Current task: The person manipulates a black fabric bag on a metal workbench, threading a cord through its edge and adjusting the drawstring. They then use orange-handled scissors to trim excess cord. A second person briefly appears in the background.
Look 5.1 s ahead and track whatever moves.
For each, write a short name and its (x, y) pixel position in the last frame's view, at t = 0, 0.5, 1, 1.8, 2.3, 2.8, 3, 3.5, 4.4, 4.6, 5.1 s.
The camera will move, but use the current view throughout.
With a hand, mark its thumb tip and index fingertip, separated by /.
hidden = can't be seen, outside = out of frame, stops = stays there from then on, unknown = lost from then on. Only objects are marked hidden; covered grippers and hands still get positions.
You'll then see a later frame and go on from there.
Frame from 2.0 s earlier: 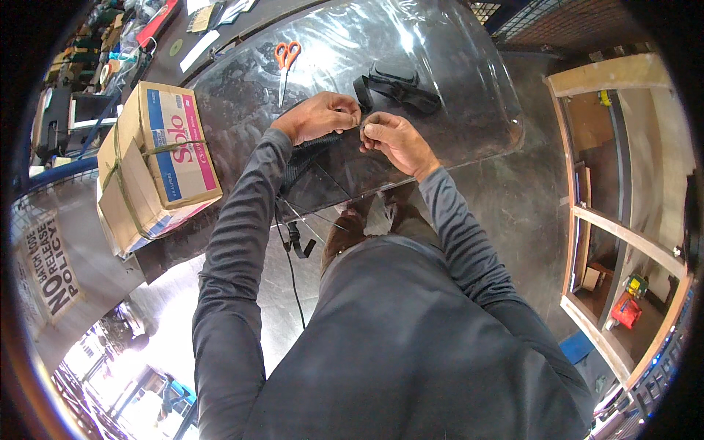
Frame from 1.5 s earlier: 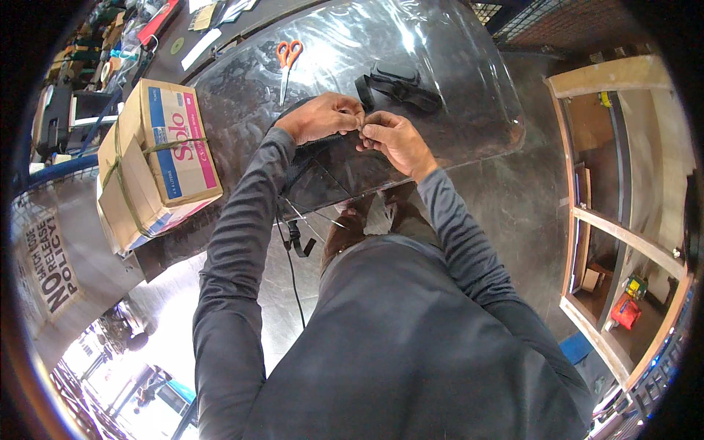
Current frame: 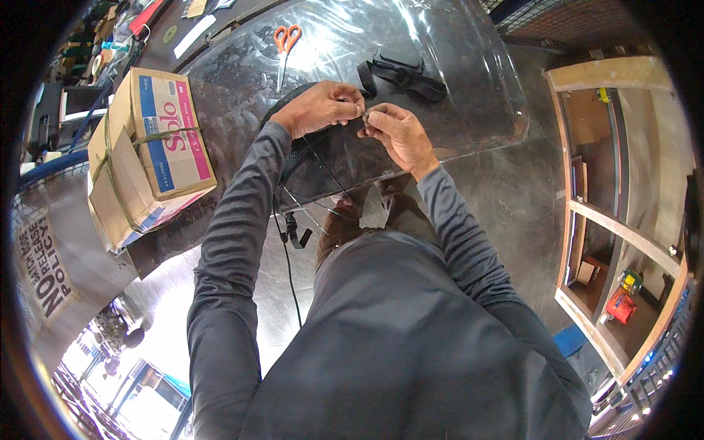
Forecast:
black fabric bag with straps: (313, 136) (314, 137) (313, 137) (291, 110) (297, 108) (298, 104) (293, 106) (285, 117) (290, 113) (285, 118) (264, 149)
thin black cord (zip tie): (364, 115) (363, 116) (364, 115) (373, 109) (382, 125) (386, 130) (386, 131) (401, 126) (402, 129) (379, 124) hidden
left hand: (358, 111)/(357, 115) (356, 112)/(355, 115) (360, 110)/(356, 113) (368, 109)/(370, 107) (356, 107)/(359, 102) (346, 104)/(350, 97) (342, 103)/(345, 95) (352, 104)/(354, 93) (353, 99)/(355, 93) (336, 96)/(335, 85) (287, 212)/(293, 207)
right hand: (373, 115)/(366, 116) (371, 115)/(365, 117) (371, 115)/(366, 116) (376, 113)/(375, 116) (408, 140)/(410, 145) (418, 154)/(419, 158) (421, 158)/(423, 161) (434, 142)/(436, 144) (435, 155)/(434, 156) (437, 162)/(438, 163) (309, 35)/(296, 29)

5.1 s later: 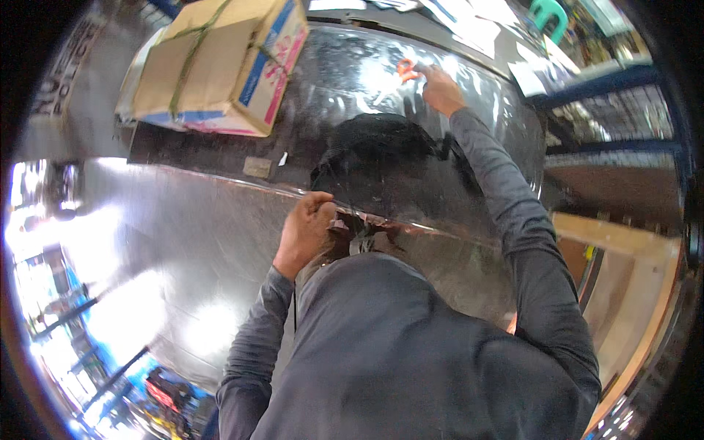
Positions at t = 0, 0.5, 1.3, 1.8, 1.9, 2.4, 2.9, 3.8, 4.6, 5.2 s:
orange-handled scissors: (403, 75) (395, 86) (412, 92) (426, 173) (431, 183) (403, 175) (384, 175) (380, 175) stops
left hand: (330, 203)/(331, 202) (334, 166)/(342, 179) (388, 159)/(378, 143) (421, 151)/(422, 136) (429, 157)/(432, 140) (341, 161)/(338, 164) (342, 163)/(348, 163) (344, 170)/(348, 171) (348, 170)/(352, 170) (342, 166)/(347, 168)
right hand: (425, 82)/(418, 70) (415, 88)/(401, 78) (424, 107)/(416, 95) (433, 184)/(427, 153) (432, 193)/(423, 162) (424, 194)/(411, 183) (404, 185)/(395, 177) (402, 183)/(392, 176) (404, 181)/(392, 175) (400, 181)/(386, 173)

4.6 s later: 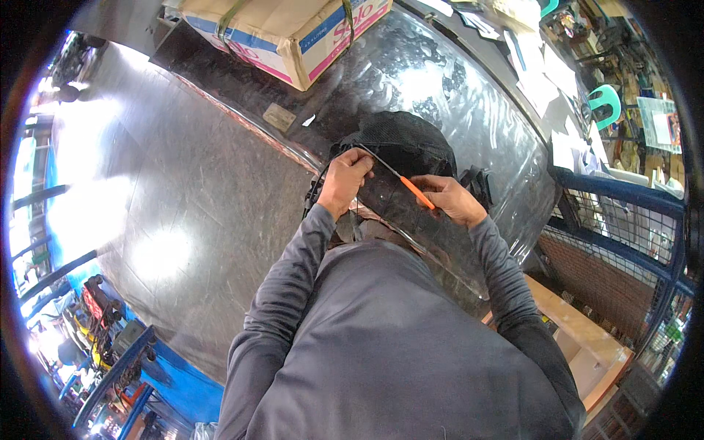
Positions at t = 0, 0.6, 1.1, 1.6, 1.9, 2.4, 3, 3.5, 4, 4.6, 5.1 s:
orange-handled scissors: (403, 179) (401, 175) (401, 184) (387, 173) (377, 169) (429, 211) (441, 212) (433, 192) (432, 188) (468, 215) (460, 224)
left hand: (371, 160)/(374, 160) (368, 153)/(371, 157) (356, 155)/(353, 158) (347, 152)/(349, 157) (347, 153)/(348, 159) (346, 155)/(351, 161) (407, 160)/(406, 167) (403, 165)/(402, 170) (401, 165)/(400, 172) (408, 178)/(408, 181) (435, 177)/(431, 183)
right hand: (420, 194)/(410, 182) (417, 193)/(406, 179) (416, 201)/(406, 191) (404, 184)/(393, 180) (392, 182)/(383, 177) (437, 231)/(425, 217) (451, 230)/(439, 217) (445, 209)/(432, 200) (445, 203)/(434, 190) (471, 235)/(463, 220) (468, 239)/(456, 225)

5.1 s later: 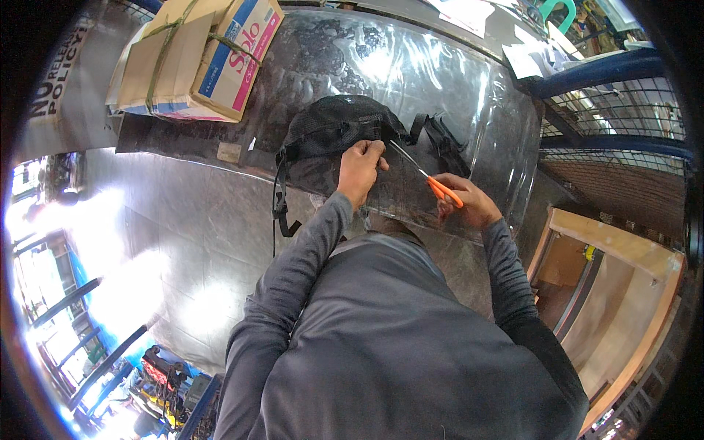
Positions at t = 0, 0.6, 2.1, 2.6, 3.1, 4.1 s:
orange-handled scissors: (430, 179) (427, 168) (422, 195) (410, 173) (420, 169) (450, 171)
left hand: (382, 143)/(383, 151) (385, 157)/(386, 154) (379, 157)/(379, 160) (375, 159)/(377, 162) (375, 160)/(377, 163) (368, 159)/(375, 162)
right hand: (441, 192)/(429, 182) (420, 187)/(421, 167) (434, 209)/(425, 198) (425, 187)/(414, 177) (440, 181)/(427, 172) (462, 192)/(446, 178)

